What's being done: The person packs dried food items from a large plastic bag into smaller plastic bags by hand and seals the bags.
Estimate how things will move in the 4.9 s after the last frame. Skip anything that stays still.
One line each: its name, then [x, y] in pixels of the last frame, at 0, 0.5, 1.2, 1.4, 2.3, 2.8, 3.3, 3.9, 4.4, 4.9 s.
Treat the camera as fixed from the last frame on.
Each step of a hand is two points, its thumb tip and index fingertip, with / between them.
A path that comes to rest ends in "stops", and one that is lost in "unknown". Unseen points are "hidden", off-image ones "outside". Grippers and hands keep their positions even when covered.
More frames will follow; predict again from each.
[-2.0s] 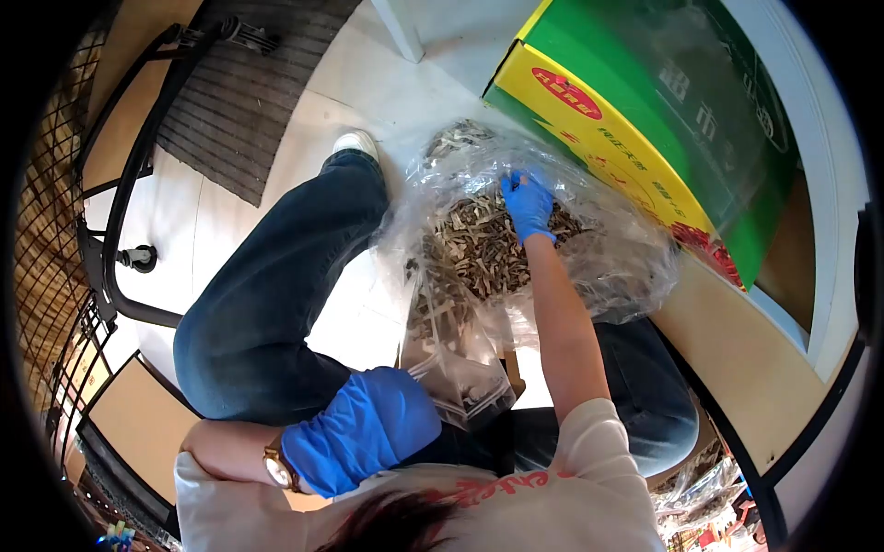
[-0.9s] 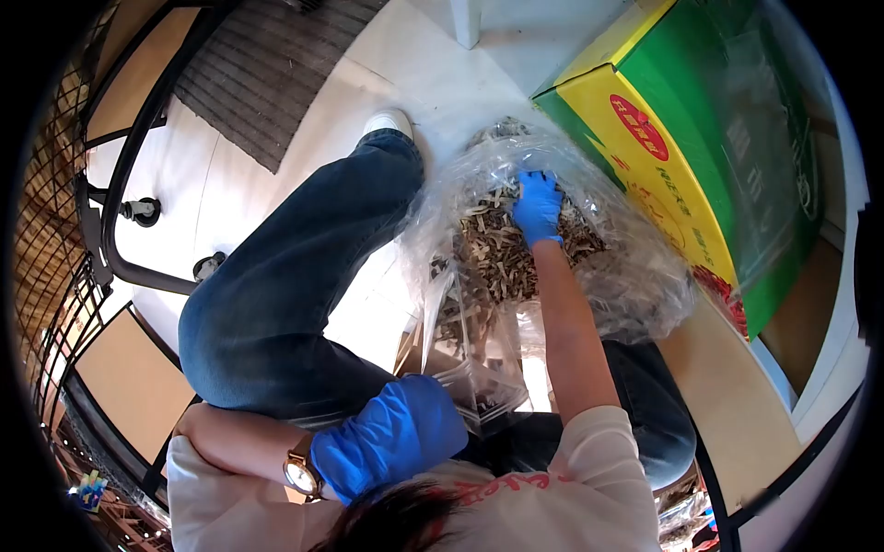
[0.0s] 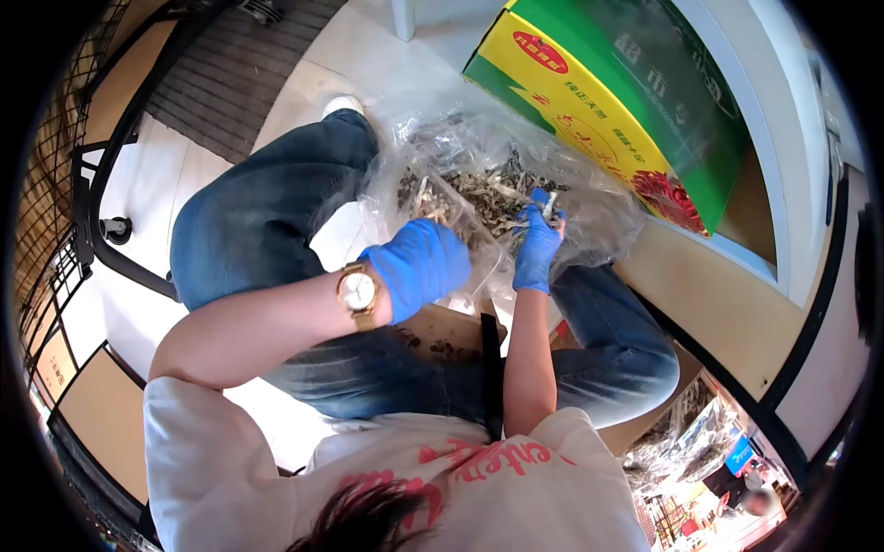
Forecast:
small clear zip bag: [453, 228] [470, 226] [471, 229] [475, 229] [511, 236] [521, 244] [564, 237] [623, 203] [565, 122] [511, 108]
handful of dried mushrooms: [548, 210] [588, 248] [534, 276] hidden hidden hidden hidden hidden hidden hidden
left hand: [433, 263]/[430, 265] [463, 262]/[462, 257] [459, 242]/[459, 238] [458, 240]/[457, 238] [463, 236]/[465, 237] [478, 250]/[494, 248] [490, 230]/[511, 226] [463, 160]/[453, 113] [416, 131]/[464, 133] [414, 165]/[440, 152]
right hand: [529, 204]/[540, 200] [565, 230]/[594, 221] [519, 269]/[524, 237] [532, 270]/[527, 237] [550, 260]/[556, 227] [562, 245]/[565, 230] [621, 239]/[617, 218] [698, 204]/[681, 180] [770, 249]/[753, 196] [736, 302]/[733, 245]

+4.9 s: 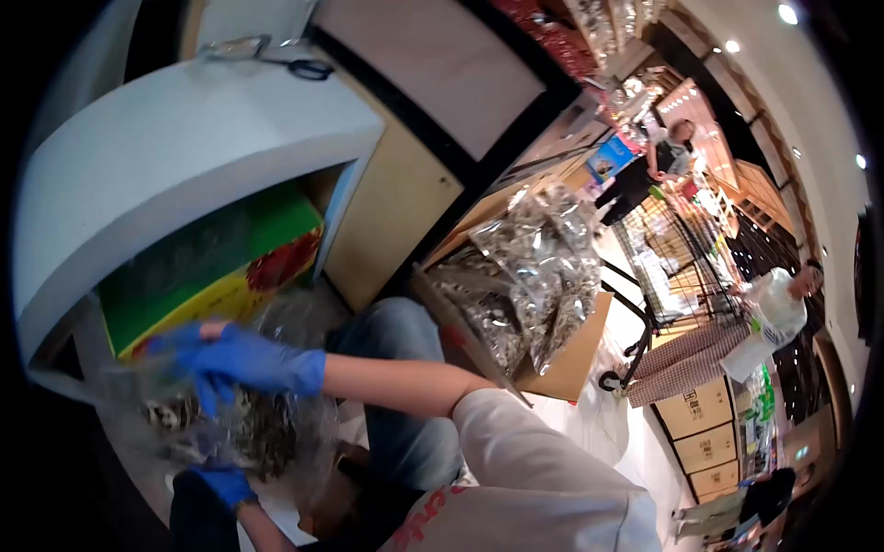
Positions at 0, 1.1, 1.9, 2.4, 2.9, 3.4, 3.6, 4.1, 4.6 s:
small clear zip bag: [152, 407] [175, 490] [188, 518] [191, 479] [177, 444] [259, 346] [268, 341] [235, 373] [205, 408]
handful of dried mushrooms: hidden hidden hidden [264, 421] [227, 354] [250, 308] [256, 323] [166, 372] hidden
left hand: [211, 458]/[206, 437] [187, 464]/[179, 442] [179, 454]/[169, 433] [194, 457]/[190, 437] [202, 442]/[196, 424] [231, 385]/[246, 368] [226, 374]/[245, 357] [207, 418]/[226, 400] [198, 443]/[204, 413]
right hand: [187, 355]/[162, 349] [278, 411]/[273, 402] [263, 446]/[250, 442] [266, 429]/[259, 423] [229, 369]/[222, 351] [263, 314]/[235, 295] [270, 328]/[228, 310] [176, 388]/[148, 378] [190, 315]/[182, 312]

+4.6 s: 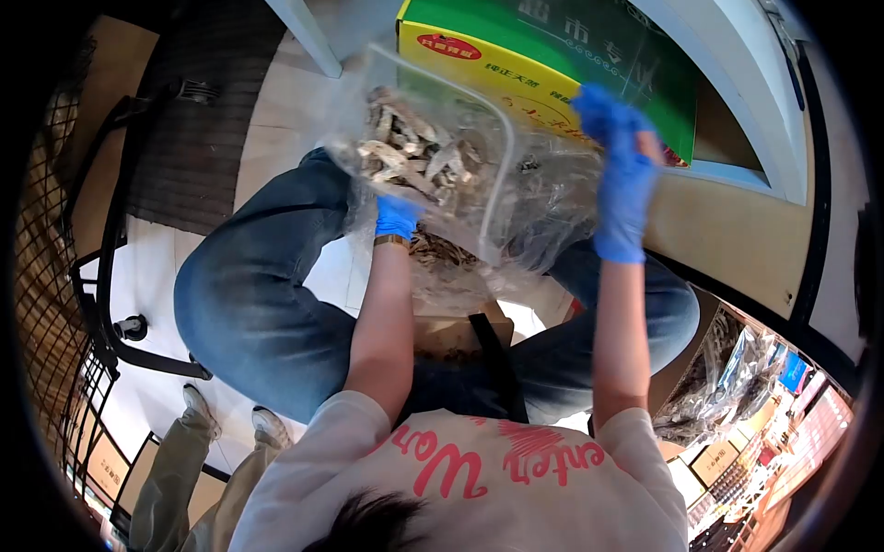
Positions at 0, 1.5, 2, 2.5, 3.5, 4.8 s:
small clear zip bag: [421, 152] [390, 179] [427, 145] [506, 175] [386, 151] [433, 147]
handful of dried mushrooms: hidden [508, 196] [582, 178] [707, 203] hidden hidden
left hand: [374, 169]/[414, 153] [395, 209]/[399, 197] [426, 189]/[432, 186] [409, 163]/[432, 163] [375, 184]/[399, 170] [408, 174]/[429, 167]
right hand: [606, 116]/[593, 99] [487, 210]/[491, 203] [554, 195]/[561, 178] [672, 212]/[684, 162] [525, 193]/[525, 181] [499, 210]/[501, 198]

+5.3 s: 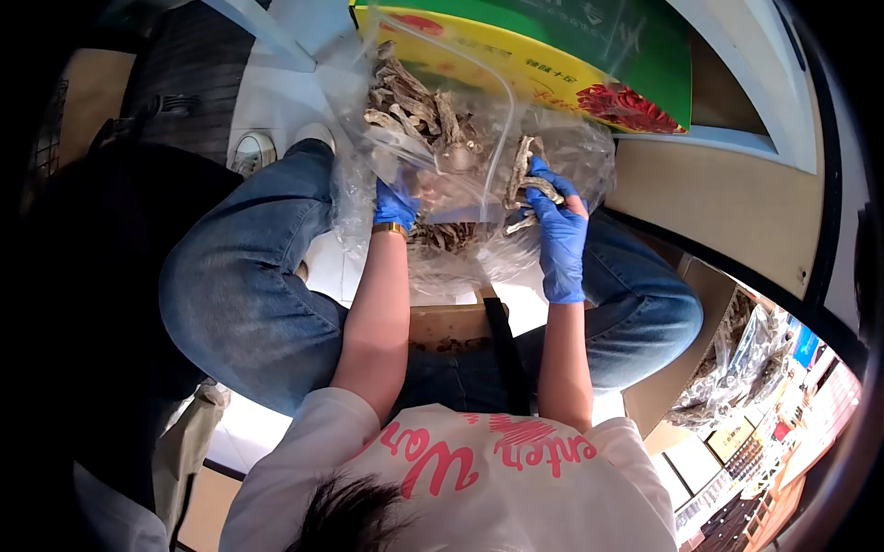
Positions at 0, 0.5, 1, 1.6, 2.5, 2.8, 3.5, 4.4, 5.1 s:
small clear zip bag: [431, 127] [486, 152] [502, 164] [478, 141] [460, 137] [472, 142] [461, 137] [490, 168] [511, 183]
handful of dried mushrooms: [529, 179] [633, 174] hidden hidden hidden hidden hidden hidden hidden
handful of dried mushrooms: hidden hidden hidden hidden hidden hidden hidden [631, 208] [589, 197]
left hand: [381, 157]/[407, 146] [392, 157]/[419, 151] [413, 157]/[439, 157] [384, 153]/[410, 146] [345, 156]/[383, 150] [353, 155]/[390, 148] [356, 152]/[384, 152] [397, 166]/[420, 166] [413, 168]/[435, 168]
right hand: [531, 191]/[537, 171] [640, 192]/[660, 159] [591, 204]/[600, 137] [543, 170]/[539, 155] [446, 230]/[456, 221] [441, 240]/[449, 224] [452, 235]/[459, 228] [639, 211]/[660, 195] [627, 223]/[643, 186]

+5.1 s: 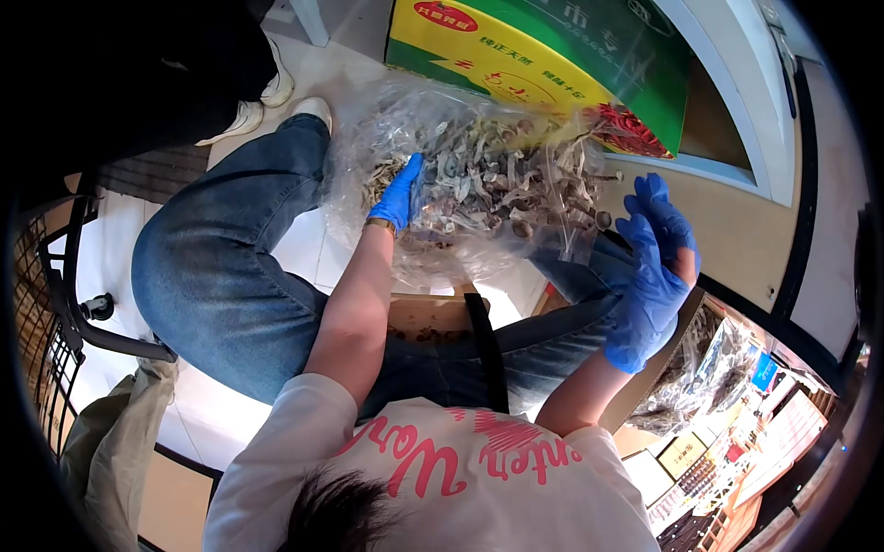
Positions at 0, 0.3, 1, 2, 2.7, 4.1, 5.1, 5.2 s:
small clear zip bag: [508, 182] [509, 182] [512, 195] [537, 218] [538, 205] [508, 219] [493, 200] [489, 199]
few dried mushroom stems: hidden hidden hidden hidden hidden [540, 236] [550, 211] [551, 210]
left hand: [417, 154]/[434, 159] [415, 153]/[431, 161] [428, 154]/[440, 157] [478, 212]/[453, 212] [518, 183]/[478, 202] [491, 208]/[458, 225] [456, 188]/[432, 209] [457, 188]/[433, 210]
right hand: [634, 222]/[651, 192] [635, 210]/[646, 188] [574, 210]/[592, 207] [582, 231]/[596, 237] [578, 217]/[589, 228] [529, 244]/[539, 225] [543, 225]/[560, 196] [538, 227]/[553, 197]

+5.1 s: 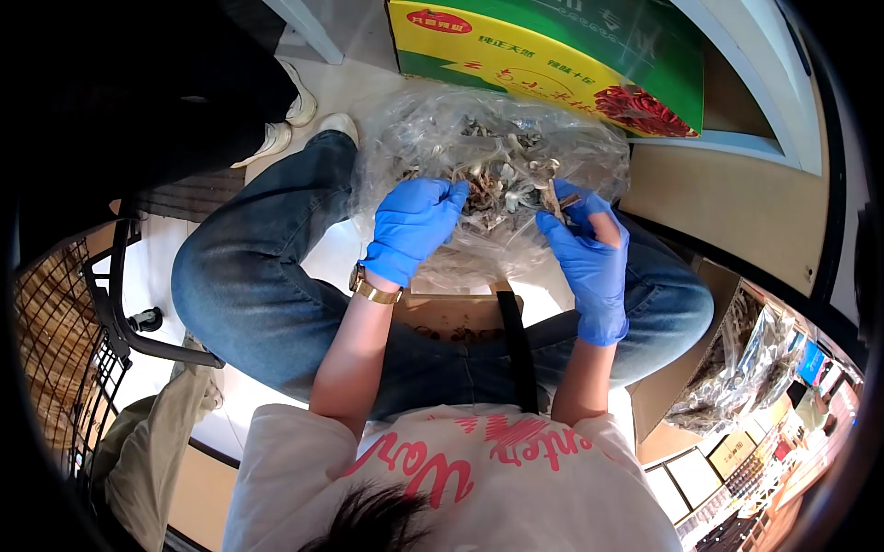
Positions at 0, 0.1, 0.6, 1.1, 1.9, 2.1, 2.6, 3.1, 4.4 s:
small clear zip bag: [504, 196] [500, 196] [506, 199] [492, 199] [493, 217] [536, 215] [522, 211] [514, 201] [540, 217]
few dried mushroom stems: [555, 201] [558, 201] [617, 194] hidden hidden hidden hidden hidden hidden
left hand: [465, 188]/[446, 210] [466, 188]/[447, 211] [466, 188]/[448, 209] [466, 193]/[447, 209] [470, 200]/[445, 210] [492, 206]/[461, 223] [511, 212]/[498, 238] [538, 237]/[534, 250] [531, 232]/[534, 266]
right hand: [550, 217]/[564, 186] [546, 219]/[558, 187] [589, 205]/[599, 184] [539, 204]/[558, 160] [536, 213]/[539, 205] [578, 203]/[584, 191] [557, 211]/[566, 189] [544, 228]/[545, 204] [603, 231]/[599, 206]

